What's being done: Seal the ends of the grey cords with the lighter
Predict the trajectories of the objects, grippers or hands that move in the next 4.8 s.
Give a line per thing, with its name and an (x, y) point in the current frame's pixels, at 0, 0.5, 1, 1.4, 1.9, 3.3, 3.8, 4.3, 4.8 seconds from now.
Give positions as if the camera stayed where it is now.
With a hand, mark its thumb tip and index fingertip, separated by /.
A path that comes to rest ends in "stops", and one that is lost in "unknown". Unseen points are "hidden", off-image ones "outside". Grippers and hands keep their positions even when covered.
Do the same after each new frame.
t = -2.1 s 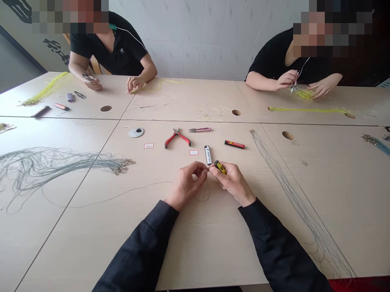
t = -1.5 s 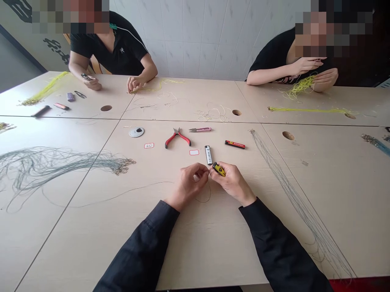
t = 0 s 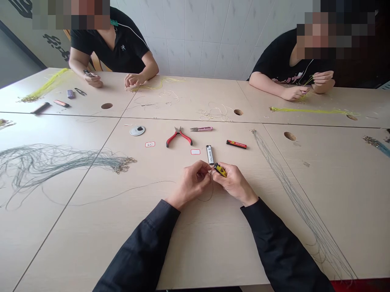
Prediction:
right hand: (211, 172)/(216, 177) (212, 172)/(216, 177) (212, 172)/(217, 178) (212, 172)/(218, 178) (215, 166)/(216, 171) (216, 162)/(222, 180) stops

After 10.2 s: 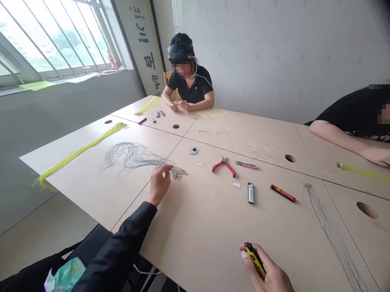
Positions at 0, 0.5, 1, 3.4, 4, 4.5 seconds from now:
yellow and black lighter: hidden (198, 176) (194, 174) (256, 202) stops
left hand: (169, 171)/(175, 168) (165, 166)/(175, 163) (171, 165)/(177, 165) (236, 194)/(242, 192) (239, 196)/(240, 199) (241, 198)/(240, 201)

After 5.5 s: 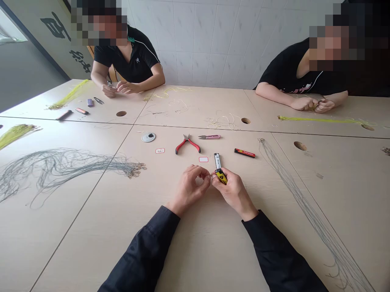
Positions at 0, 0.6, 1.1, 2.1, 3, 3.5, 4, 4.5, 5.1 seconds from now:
right hand: (212, 176)/(214, 179) (211, 176)/(214, 182) (210, 177)/(213, 182) (211, 177)/(213, 181) (212, 176)/(214, 181) (211, 177)/(216, 183) (214, 173)/(212, 174) (214, 173)/(212, 174) (218, 168)/(223, 188)

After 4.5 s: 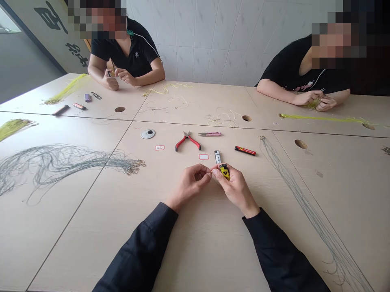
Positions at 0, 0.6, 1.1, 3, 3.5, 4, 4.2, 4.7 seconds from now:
yellow and black lighter: (225, 172) (218, 178) (217, 178) hidden hidden (203, 198) (161, 172) (147, 164)
grey cord with metal clasp: (160, 170) (160, 170) (161, 170) (291, 186) hidden hidden hidden hidden
left hand: (212, 174)/(212, 178) (213, 173)/(211, 175) (213, 175)/(213, 177) (260, 135)/(257, 135) (233, 137)/(239, 135) (101, 159)/(114, 153) (109, 158)/(121, 154) (117, 158)/(124, 154)
right hand: (214, 171)/(212, 171) (218, 166)/(223, 185) (216, 170)/(223, 185) unknown

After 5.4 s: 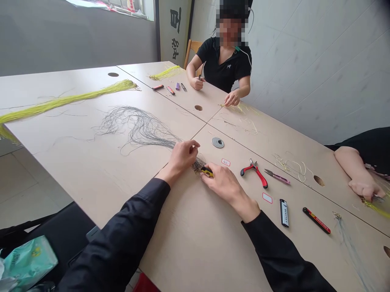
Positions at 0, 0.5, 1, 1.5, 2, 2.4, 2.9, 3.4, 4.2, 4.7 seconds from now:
yellow and black lighter: (207, 172) (203, 170) (200, 168) (209, 168) (205, 168) (205, 169) (212, 167) (238, 173) (322, 227) (361, 250)
grey cord with metal clasp: hidden hidden hidden hidden hidden hidden (198, 164) (211, 166) (241, 183) (251, 181)
left hand: (194, 149)/(201, 148) (193, 148)/(199, 147) (191, 144)/(197, 143) (190, 144)/(196, 143) (190, 144)/(197, 143) (191, 144)/(197, 143) (190, 144)/(197, 143) (191, 144)/(196, 144) (192, 143)/(195, 143) (197, 141)/(198, 142)
right hand: (203, 174)/(202, 173) (201, 171)/(200, 170) (199, 169)/(197, 168) (206, 170)/(201, 167) (201, 170)/(199, 168) (201, 169)/(199, 167) (205, 166)/(208, 172) (226, 170)/(238, 181) (302, 211)/(305, 225) (346, 231)/(336, 245)

